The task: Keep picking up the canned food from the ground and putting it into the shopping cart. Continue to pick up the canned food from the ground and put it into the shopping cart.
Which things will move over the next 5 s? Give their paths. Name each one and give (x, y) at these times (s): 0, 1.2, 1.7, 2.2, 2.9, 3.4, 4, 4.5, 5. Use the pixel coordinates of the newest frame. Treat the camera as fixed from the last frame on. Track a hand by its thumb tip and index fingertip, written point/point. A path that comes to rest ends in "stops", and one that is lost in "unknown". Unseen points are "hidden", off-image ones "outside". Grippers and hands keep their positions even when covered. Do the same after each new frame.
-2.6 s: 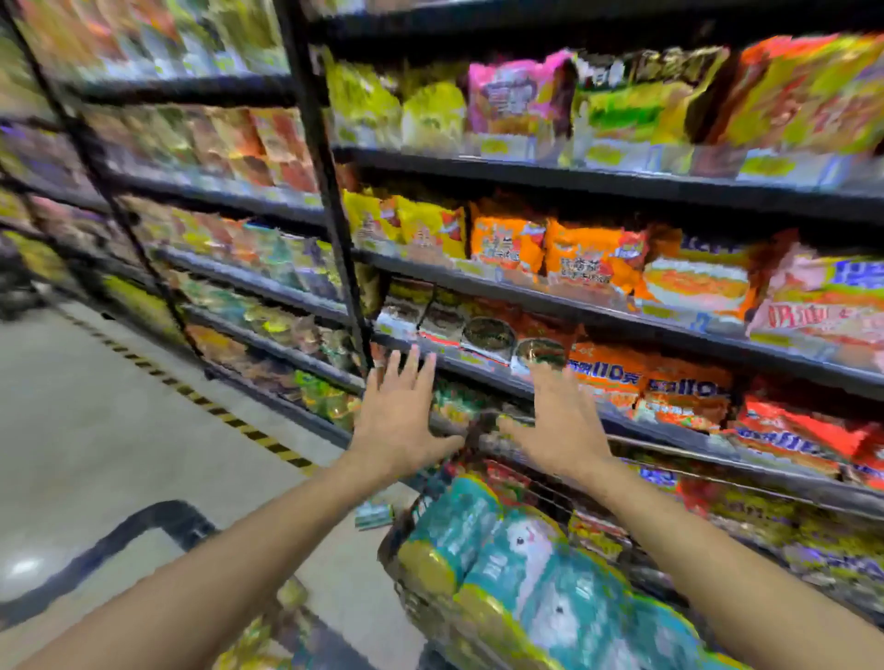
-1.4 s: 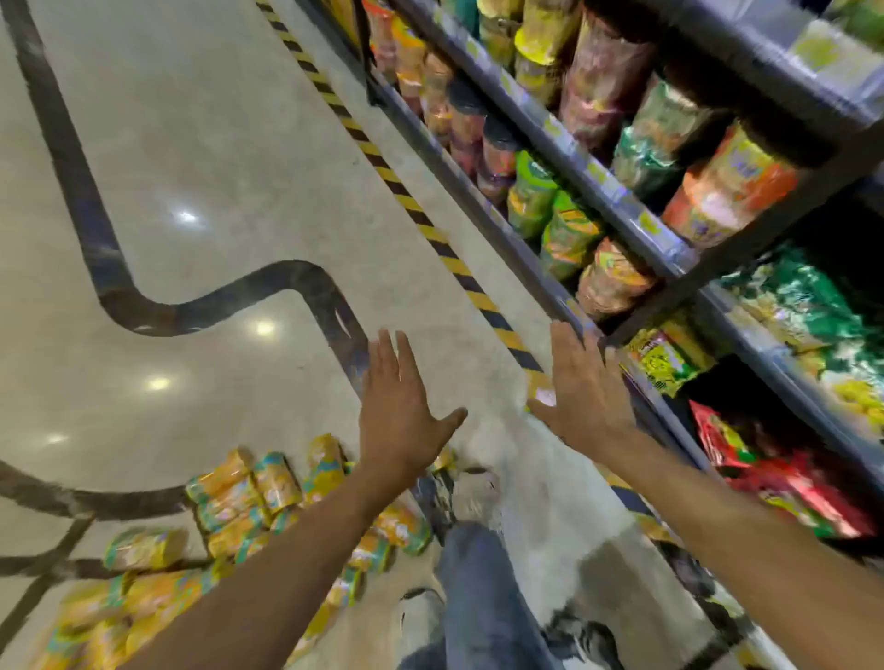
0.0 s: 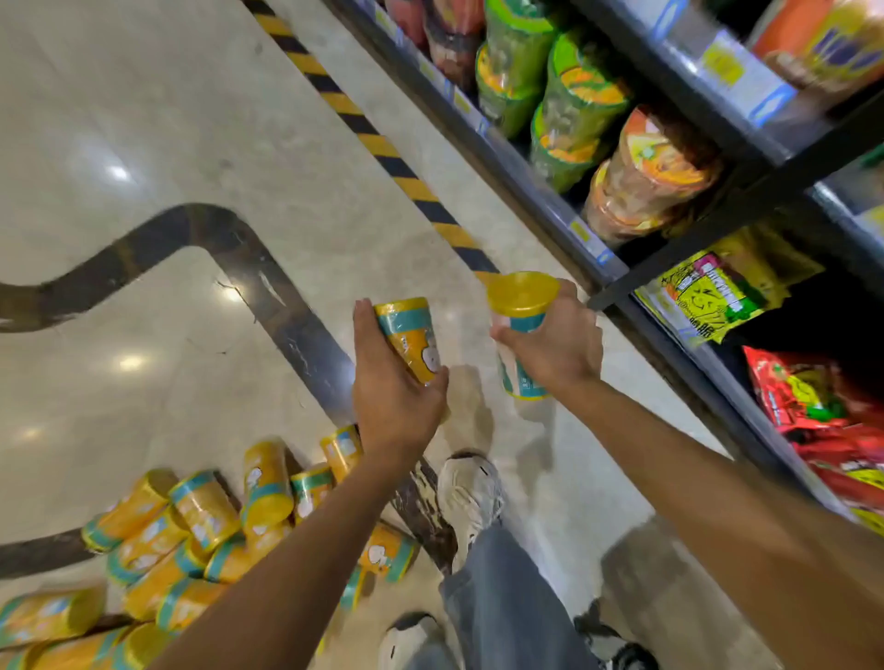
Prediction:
yellow can with teal band: (412, 341) hidden hidden hidden hidden hidden outside hidden hidden

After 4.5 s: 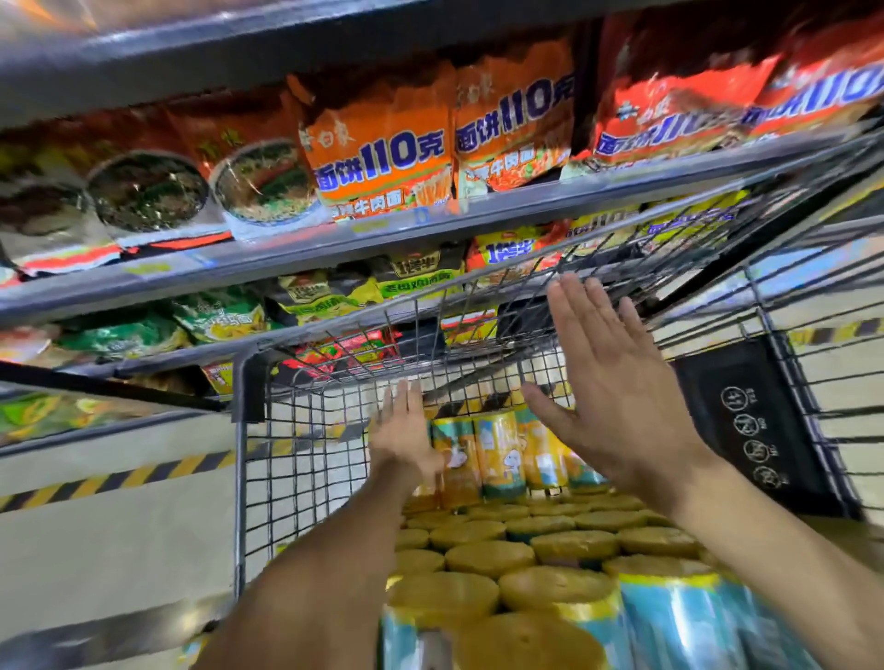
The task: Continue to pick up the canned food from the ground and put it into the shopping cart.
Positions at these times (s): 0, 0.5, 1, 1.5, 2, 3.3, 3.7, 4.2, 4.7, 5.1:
left hand: (454, 443)/(407, 371) (502, 450)/(360, 305) unknown
right hand: (527, 372)/(564, 281) (551, 446)/(590, 268) unknown

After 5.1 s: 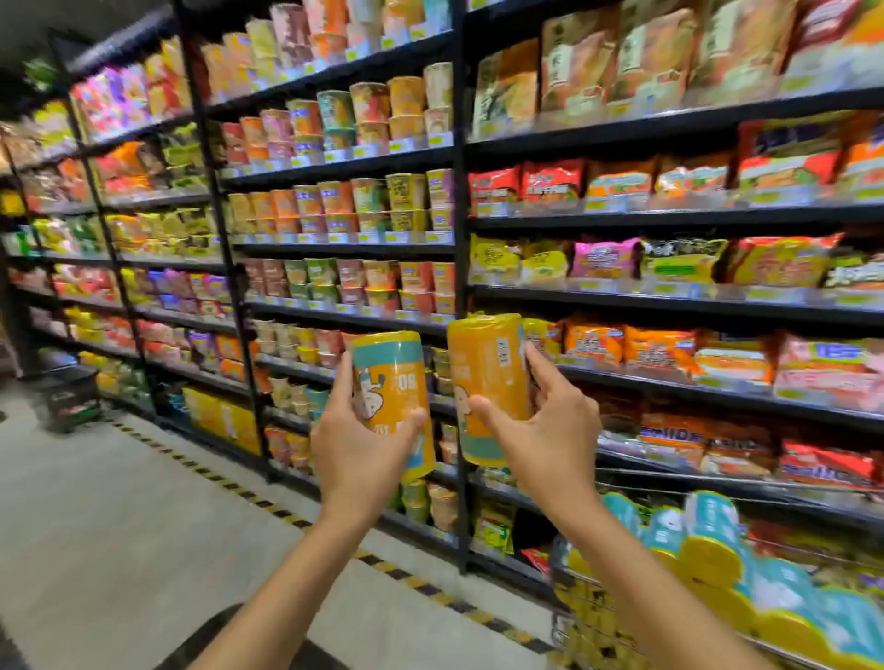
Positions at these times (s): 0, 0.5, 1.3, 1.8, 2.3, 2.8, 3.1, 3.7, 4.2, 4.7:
yellow can with teal band: (392, 403) (853, 400) (767, 427) (721, 516) (708, 566) (707, 572) (710, 559) hidden hidden hidden
yellow can with teal band: (490, 388) outside (827, 435) (755, 529) (745, 607) (741, 597) (747, 577) hidden hidden hidden
left hand: (451, 409)/(373, 343) outside/(776, 344) (776, 444)/(738, 410) (737, 531)/(705, 524) (740, 581)/(689, 575) (718, 583)/(686, 566) (727, 543)/(700, 505) (653, 465)/(613, 413) (467, 564)/(407, 524) (357, 606)/(304, 602)
right hand: (482, 393)/(538, 335) outside (802, 441)/(820, 444) (743, 537)/(764, 546) (743, 607)/(757, 620) (730, 592)/(749, 605) (724, 542)/(746, 522) (639, 439)/(635, 394) (460, 531)/(446, 467) (358, 563)/(357, 518)

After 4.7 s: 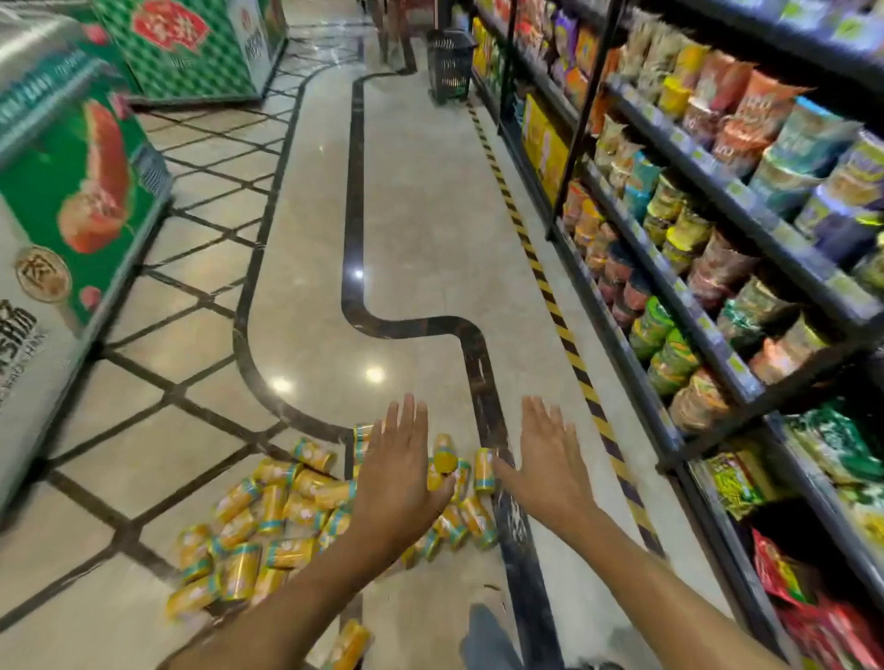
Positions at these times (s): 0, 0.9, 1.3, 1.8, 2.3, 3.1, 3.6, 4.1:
yellow can with teal band: (450, 525) (450, 525) (442, 516) (440, 499) (446, 358) outside hidden hidden
yellow can with teal band: (478, 521) (478, 521) (472, 514) (473, 500) (482, 363) outside hidden hidden
left hand: (455, 482)/(419, 421) (455, 512)/(426, 498) (457, 514)/(422, 509) (456, 498)/(425, 490) (462, 356)/(433, 320) outside unknown
right hand: (490, 440)/(531, 384) (467, 505)/(485, 490) (459, 517)/(478, 499) (460, 497)/(480, 485) (470, 351)/(496, 340) outside unknown

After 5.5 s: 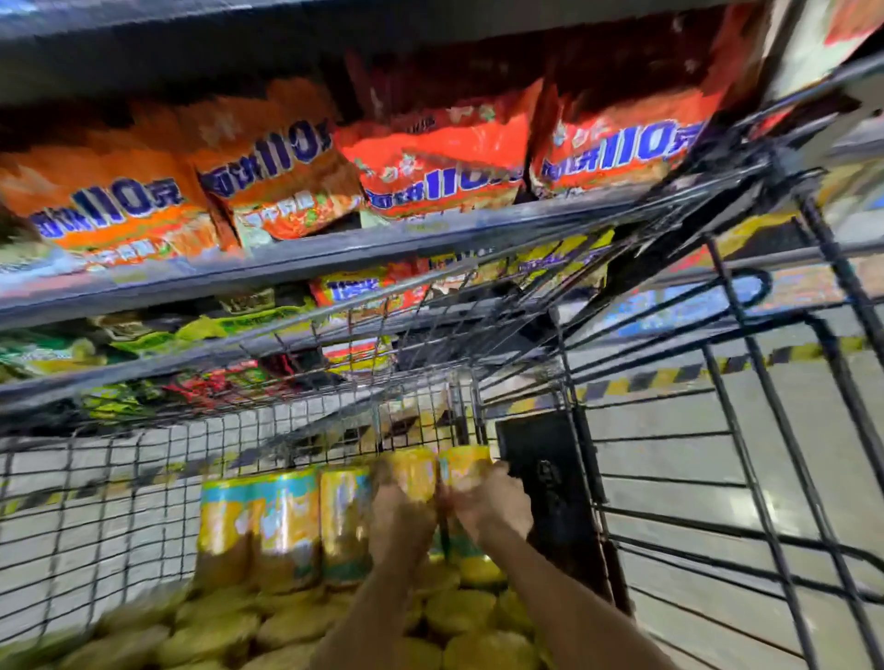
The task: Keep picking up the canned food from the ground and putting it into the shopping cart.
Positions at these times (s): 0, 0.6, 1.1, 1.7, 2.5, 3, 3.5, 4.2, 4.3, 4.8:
yellow can with teal band: hidden (423, 509) (416, 578) hidden hidden hidden hidden hidden hidden hidden
right hand: (443, 488)/(488, 479) (458, 489)/(483, 498) (458, 450)/(497, 373) unknown

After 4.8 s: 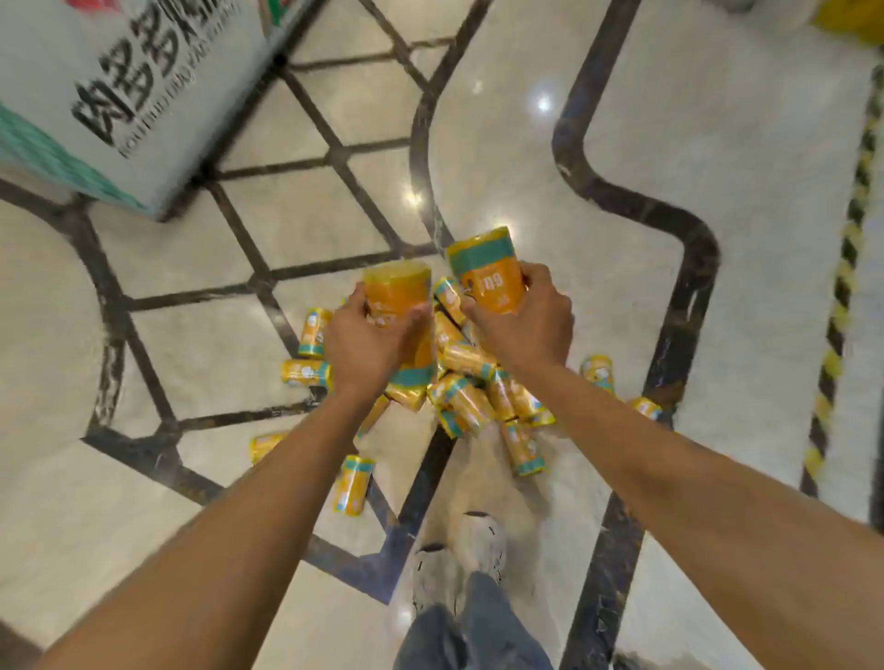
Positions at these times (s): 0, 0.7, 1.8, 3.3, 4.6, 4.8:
yellow can with teal band: (402, 322) hidden hidden outside outside outside
yellow can with teal band: (490, 280) hidden hidden outside hidden hidden

